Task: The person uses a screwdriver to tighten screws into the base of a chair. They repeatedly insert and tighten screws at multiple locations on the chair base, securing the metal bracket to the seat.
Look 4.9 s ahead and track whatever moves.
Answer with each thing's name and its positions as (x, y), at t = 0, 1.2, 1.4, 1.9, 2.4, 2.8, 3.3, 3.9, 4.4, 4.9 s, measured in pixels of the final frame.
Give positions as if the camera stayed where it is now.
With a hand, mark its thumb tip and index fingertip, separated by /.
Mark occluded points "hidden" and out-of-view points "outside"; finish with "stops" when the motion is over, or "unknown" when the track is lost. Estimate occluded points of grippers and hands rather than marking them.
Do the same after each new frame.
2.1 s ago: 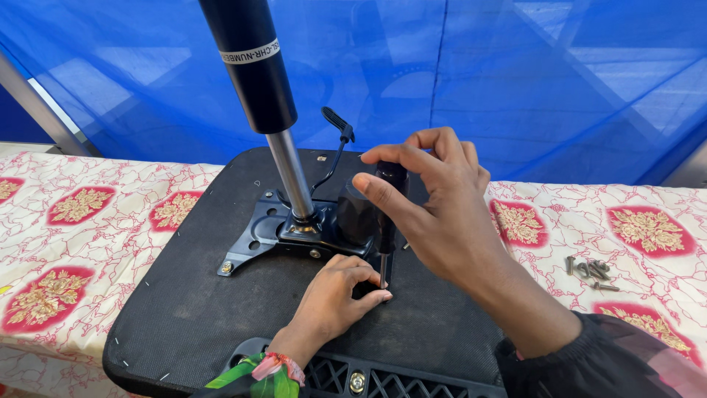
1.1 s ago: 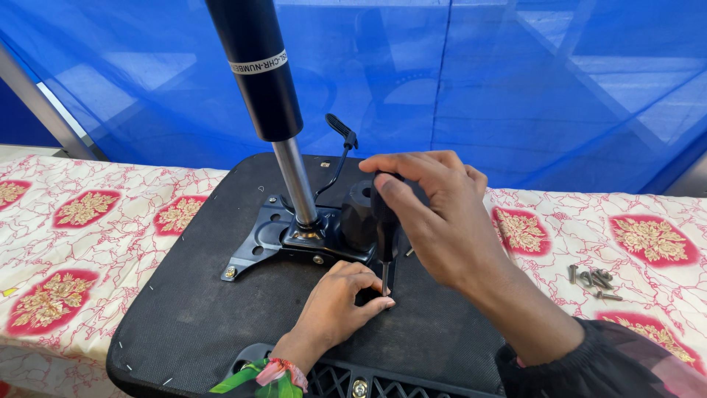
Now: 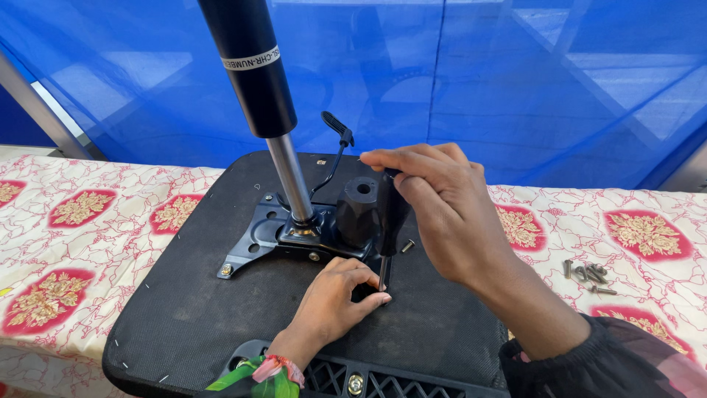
right hand: (399, 176)/(368, 158) (391, 173)/(371, 160) (367, 185)/(364, 170) (388, 179)/(364, 165) (366, 184)/(367, 167) (369, 181)/(370, 164) (375, 176)/(376, 163) (383, 176)/(385, 165) stops

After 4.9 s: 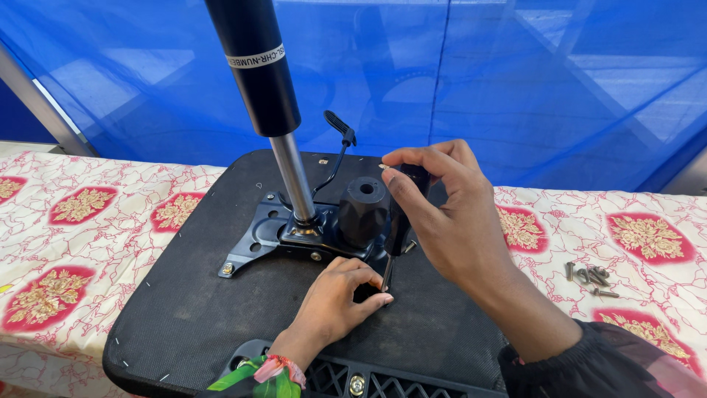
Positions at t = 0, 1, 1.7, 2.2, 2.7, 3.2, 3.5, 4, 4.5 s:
black-handled screwdriver: (400, 223) (398, 225) (396, 223) (399, 221) (394, 218) (393, 221) (395, 221) (387, 226) (385, 233)
right hand: (388, 176)/(388, 164) (382, 185)/(388, 159) (384, 175)/(385, 158) (406, 174)/(386, 161) (397, 172)/(392, 138) (377, 181)/(380, 166) (385, 177)/(384, 152) (392, 180)/(370, 191) (363, 175)/(371, 201)

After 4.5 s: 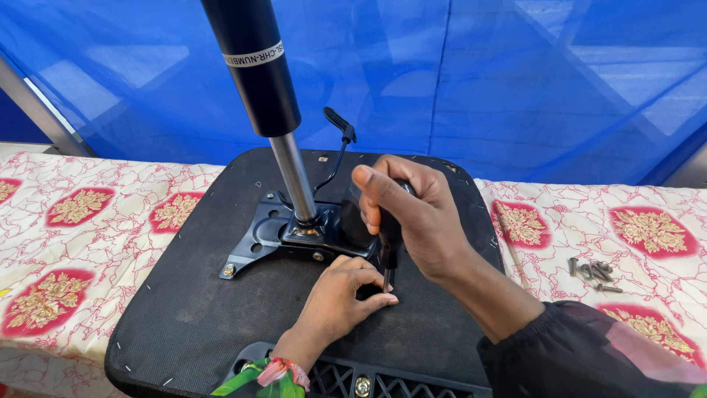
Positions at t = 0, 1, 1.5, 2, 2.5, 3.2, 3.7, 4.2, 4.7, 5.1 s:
black-handled screwdriver: (390, 232) (406, 224) (408, 216) (388, 218) (373, 228) (400, 221) (401, 226) (373, 232) (390, 234) (378, 234)
right hand: (367, 174)/(375, 200) (398, 159)/(411, 170) (411, 153)/(395, 180) (390, 163)/(356, 161) (340, 199)/(347, 202) (406, 163)/(390, 178) (396, 175)/(391, 194) (373, 178)/(349, 191) (392, 178)/(371, 214) (356, 196)/(371, 197)

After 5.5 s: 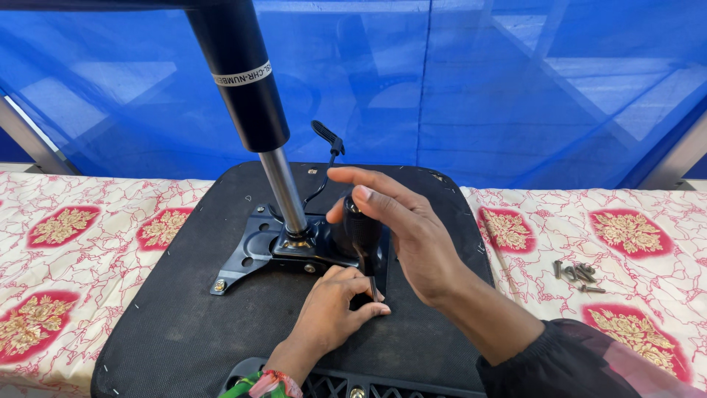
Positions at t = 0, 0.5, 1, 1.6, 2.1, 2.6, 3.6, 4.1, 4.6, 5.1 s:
black-handled screwdriver: (363, 237) (372, 242) (378, 242) (357, 248) (355, 241) (380, 239) (375, 241) (372, 239) (376, 233) (423, 211)
right hand: (368, 189)/(333, 186) (355, 200)/(354, 217) (369, 198)/(371, 202) (338, 212)/(329, 214) (342, 208)/(336, 181) (355, 206)/(366, 188) (373, 195)/(353, 182) (351, 215)/(351, 175) (371, 198)/(376, 171) (418, 180)/(442, 167)

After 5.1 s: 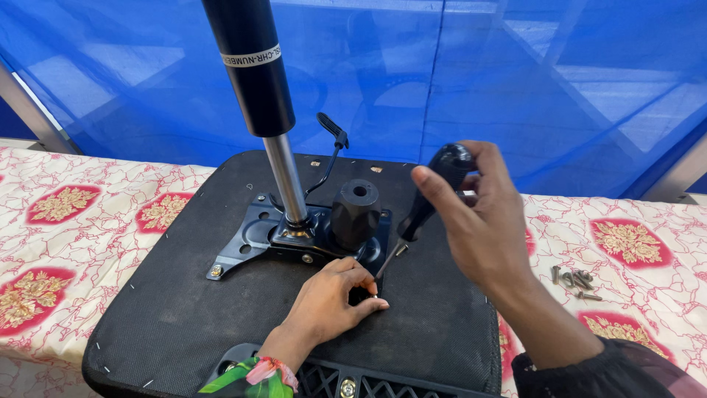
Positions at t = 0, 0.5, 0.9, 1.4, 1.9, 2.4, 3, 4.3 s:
black-handled screwdriver: (424, 206) (456, 243) (420, 263) (415, 258) stops
left hand: (384, 307)/(366, 297) (373, 303)/(373, 298) (372, 301)/(370, 296) (379, 332)/(373, 271) (379, 332)/(372, 272) (380, 330)/(372, 274) (382, 327)/(372, 273) (366, 314)/(358, 286)
right hand: (421, 174)/(445, 164) (464, 242)/(490, 235) (420, 297)/(429, 277) (369, 303)/(371, 289) (374, 303)/(384, 302) (373, 302)/(381, 298) (373, 303)/(386, 304) (379, 301)/(381, 292)

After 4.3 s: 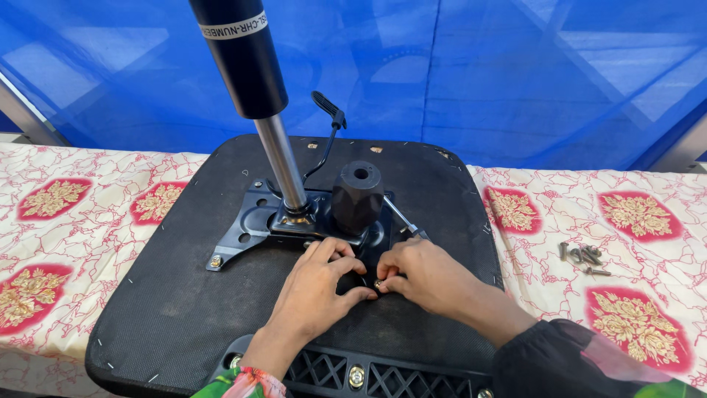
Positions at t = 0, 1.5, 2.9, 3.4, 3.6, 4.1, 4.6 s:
black-handled screwdriver: (419, 234) (423, 247) (297, 178) (172, 179) (170, 181) (155, 175) (152, 182)
left hand: (370, 300)/(361, 272) (361, 268)/(353, 296) (230, 252)/(200, 229) (235, 244)/(215, 222) (261, 252)/(249, 233) (271, 260)/(267, 244) (275, 256)/(268, 238)
right hand: (383, 286)/(385, 277) (415, 260)/(435, 236) (368, 184)/(393, 173) (298, 189)/(318, 170) (294, 191)/(313, 176) (288, 193)/(308, 181) (294, 196)/(315, 185)

